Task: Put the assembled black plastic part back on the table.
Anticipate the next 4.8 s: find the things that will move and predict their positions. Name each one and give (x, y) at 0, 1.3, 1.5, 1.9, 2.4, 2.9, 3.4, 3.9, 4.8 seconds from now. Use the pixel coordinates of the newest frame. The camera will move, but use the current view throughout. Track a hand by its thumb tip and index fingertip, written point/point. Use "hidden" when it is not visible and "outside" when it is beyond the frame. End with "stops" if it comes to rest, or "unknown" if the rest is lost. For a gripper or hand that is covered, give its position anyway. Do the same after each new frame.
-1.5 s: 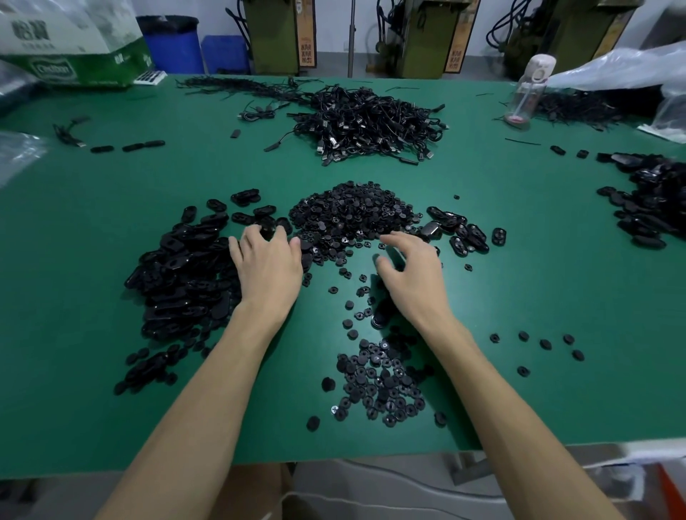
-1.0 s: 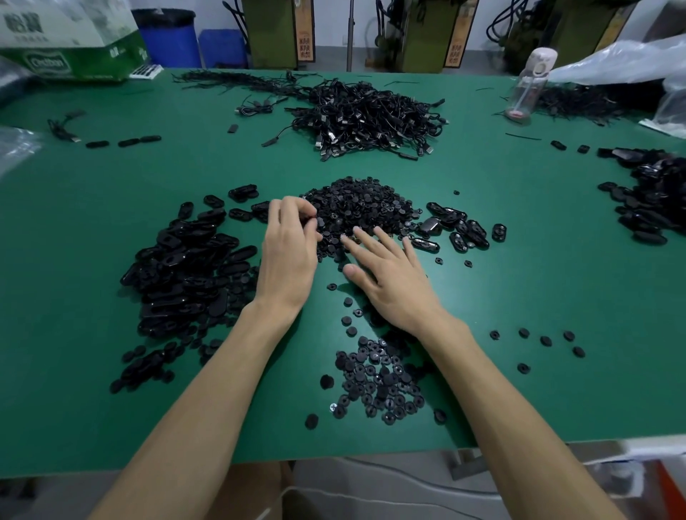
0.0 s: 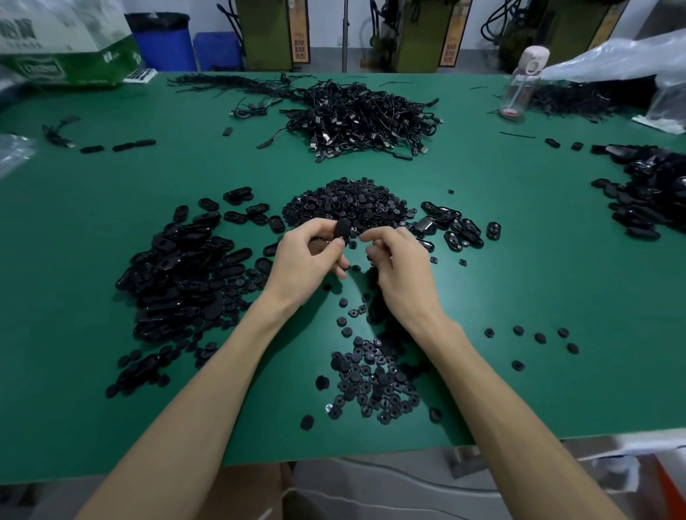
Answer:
black oval plastic shell: (342, 229) (351, 235) (351, 237) (348, 240) (347, 237) (350, 229) (354, 230) (354, 240) (349, 232)
left hand: (338, 241)/(344, 234) (353, 248)/(353, 219) (350, 246)/(351, 222) (338, 231)/(340, 233) (334, 228)/(330, 234) (334, 227)/(330, 233) (346, 235)/(338, 238) (366, 258)/(367, 225) (335, 231)/(344, 220)
right hand: (375, 248)/(364, 241) (366, 240)/(366, 233) (367, 239)/(367, 233) (368, 236)/(367, 232) (363, 236)/(364, 223) (370, 237)/(371, 229) (369, 237)/(371, 233) (367, 237)/(369, 232) (361, 238)/(364, 233)

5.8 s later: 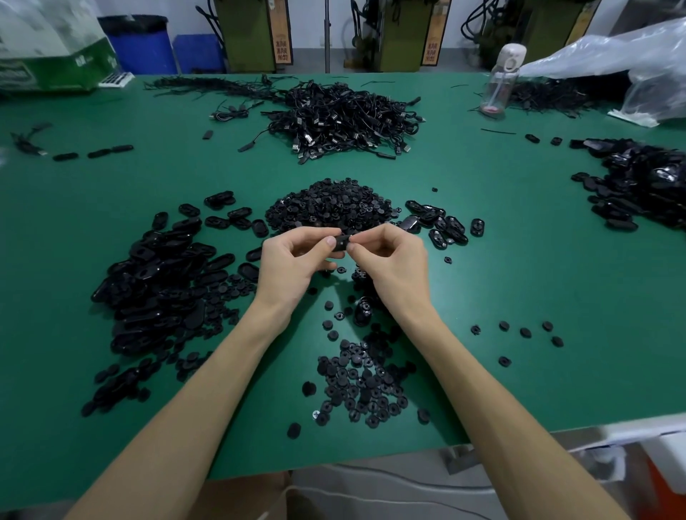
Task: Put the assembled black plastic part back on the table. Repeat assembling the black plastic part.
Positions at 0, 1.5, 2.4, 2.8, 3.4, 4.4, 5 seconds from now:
black oval plastic shell: (340, 242) (345, 241) (343, 242) (335, 249) (353, 230) hidden hidden
black oval plastic shell: (239, 212) (239, 212) (239, 212) (239, 212) (239, 212) (249, 210) (332, 230)
left hand: (331, 243)/(336, 234) (342, 245)/(339, 236) (339, 250)/(338, 240) (336, 255)/(337, 244) (327, 232)/(328, 225) (257, 206)/(257, 205) (322, 239)/(329, 222)
right hand: (352, 247)/(353, 244) (353, 246)/(350, 235) (351, 247)/(349, 239) (347, 254)/(345, 245) (375, 237)/(365, 226) (329, 265)/(331, 243) (336, 257)/(345, 259)

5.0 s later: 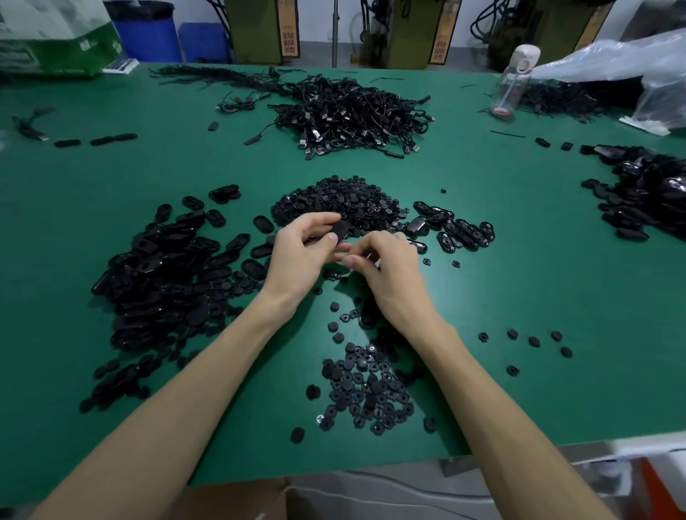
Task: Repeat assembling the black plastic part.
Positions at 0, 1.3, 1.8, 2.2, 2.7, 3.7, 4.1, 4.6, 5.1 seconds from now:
black oval plastic shell: (340, 229) (347, 237) (338, 237) (339, 235) (346, 233) (352, 240) (356, 237) (343, 243) (348, 239)
left hand: (329, 238)/(336, 220) (343, 250)/(356, 220) (339, 232)/(337, 215) (338, 234)/(332, 216) (332, 233)/(333, 225) (349, 250)/(348, 237) (348, 246)/(347, 237) stops
right hand: (343, 257)/(352, 260) (370, 240)/(366, 237) (364, 234)/(363, 227) (359, 239)/(362, 232) (361, 240)/(366, 236) (360, 245)/(355, 240) (368, 240)/(360, 227) (357, 248)/(351, 233) (360, 244)/(348, 243)

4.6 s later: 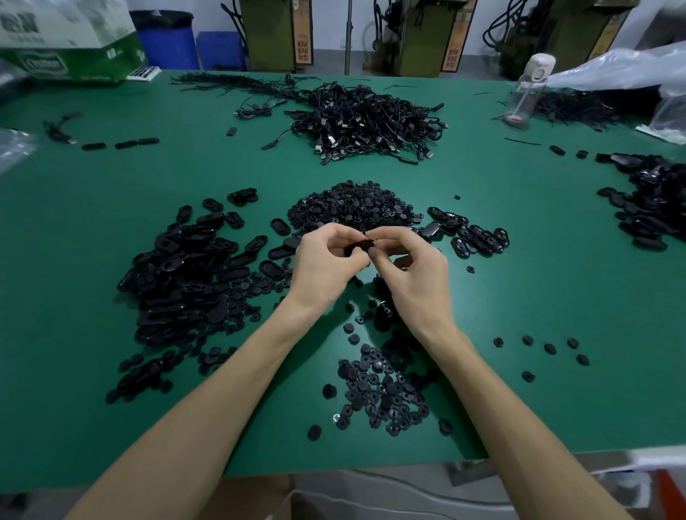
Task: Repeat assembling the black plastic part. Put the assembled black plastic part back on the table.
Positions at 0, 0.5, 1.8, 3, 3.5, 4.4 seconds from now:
black oval plastic shell: (360, 247) (365, 243) (430, 210) stops
black oval plastic shell: hidden hidden (264, 213) (345, 233) (365, 239) (362, 247)
left hand: (360, 254)/(363, 242) (360, 252)/(360, 243) (274, 213)/(265, 206) (351, 237)/(354, 230) (352, 242)/(357, 234) (350, 254)/(357, 238)
right hand: (374, 251)/(368, 237) (377, 248)/(365, 247) (364, 268)/(357, 259) (391, 250)/(381, 246) (392, 249)/(380, 244) (383, 250)/(371, 243)

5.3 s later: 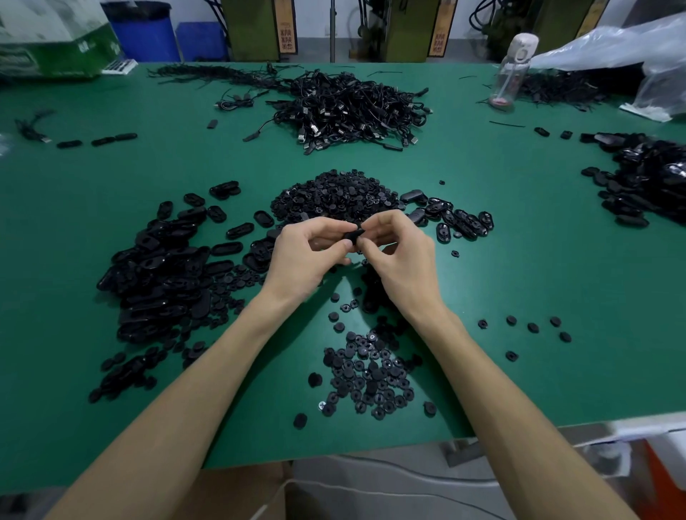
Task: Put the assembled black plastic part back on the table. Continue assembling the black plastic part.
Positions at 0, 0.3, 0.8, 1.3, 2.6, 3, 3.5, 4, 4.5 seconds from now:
black oval plastic shell: (354, 235) (352, 234) (353, 233) (355, 234) (411, 203) hidden hidden hidden hidden
black oval plastic shell: (239, 231) (239, 231) (239, 231) (239, 231) hidden hidden (335, 229) (345, 237) (343, 236)
left hand: (345, 246)/(349, 230) (348, 246)/(349, 228) (347, 245)/(350, 229) (348, 242)/(347, 233) (260, 220)/(276, 203) (228, 238)/(235, 222) (338, 239)/(349, 220) (339, 237)/(350, 238) (338, 243)/(343, 234)
right hand: (364, 241)/(365, 230) (364, 239)/(365, 230) (366, 240)/(366, 234) (354, 239)/(365, 236) (421, 217)/(422, 200) (381, 229)/(384, 205) (364, 248)/(360, 245) (380, 231)/(370, 230) (368, 240)/(363, 220)

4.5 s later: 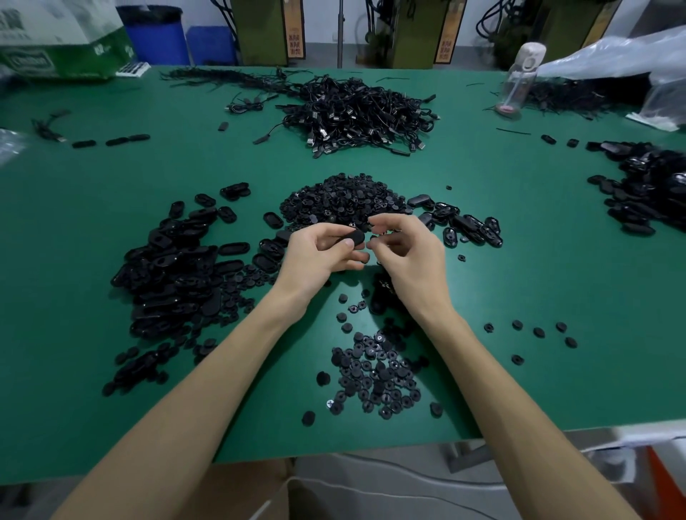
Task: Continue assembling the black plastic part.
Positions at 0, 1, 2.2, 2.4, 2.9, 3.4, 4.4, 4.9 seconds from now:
black oval plastic shell: (353, 238) (355, 241) (360, 235) (356, 236) (346, 229) (360, 231) (362, 231) (368, 232)
left hand: (347, 245)/(351, 236) (340, 244)/(352, 236) (348, 241)/(360, 223) (353, 244)/(366, 222) (341, 229)/(332, 226) (355, 234)/(349, 232) (357, 234)/(350, 224) (355, 238)/(363, 227)
right hand: (377, 242)/(372, 223) (375, 232)/(368, 234) (374, 237)/(373, 232) (372, 237)/(371, 231) (370, 235)/(372, 231) (371, 237)/(370, 234) (368, 235)/(374, 235) (365, 238)/(378, 235)

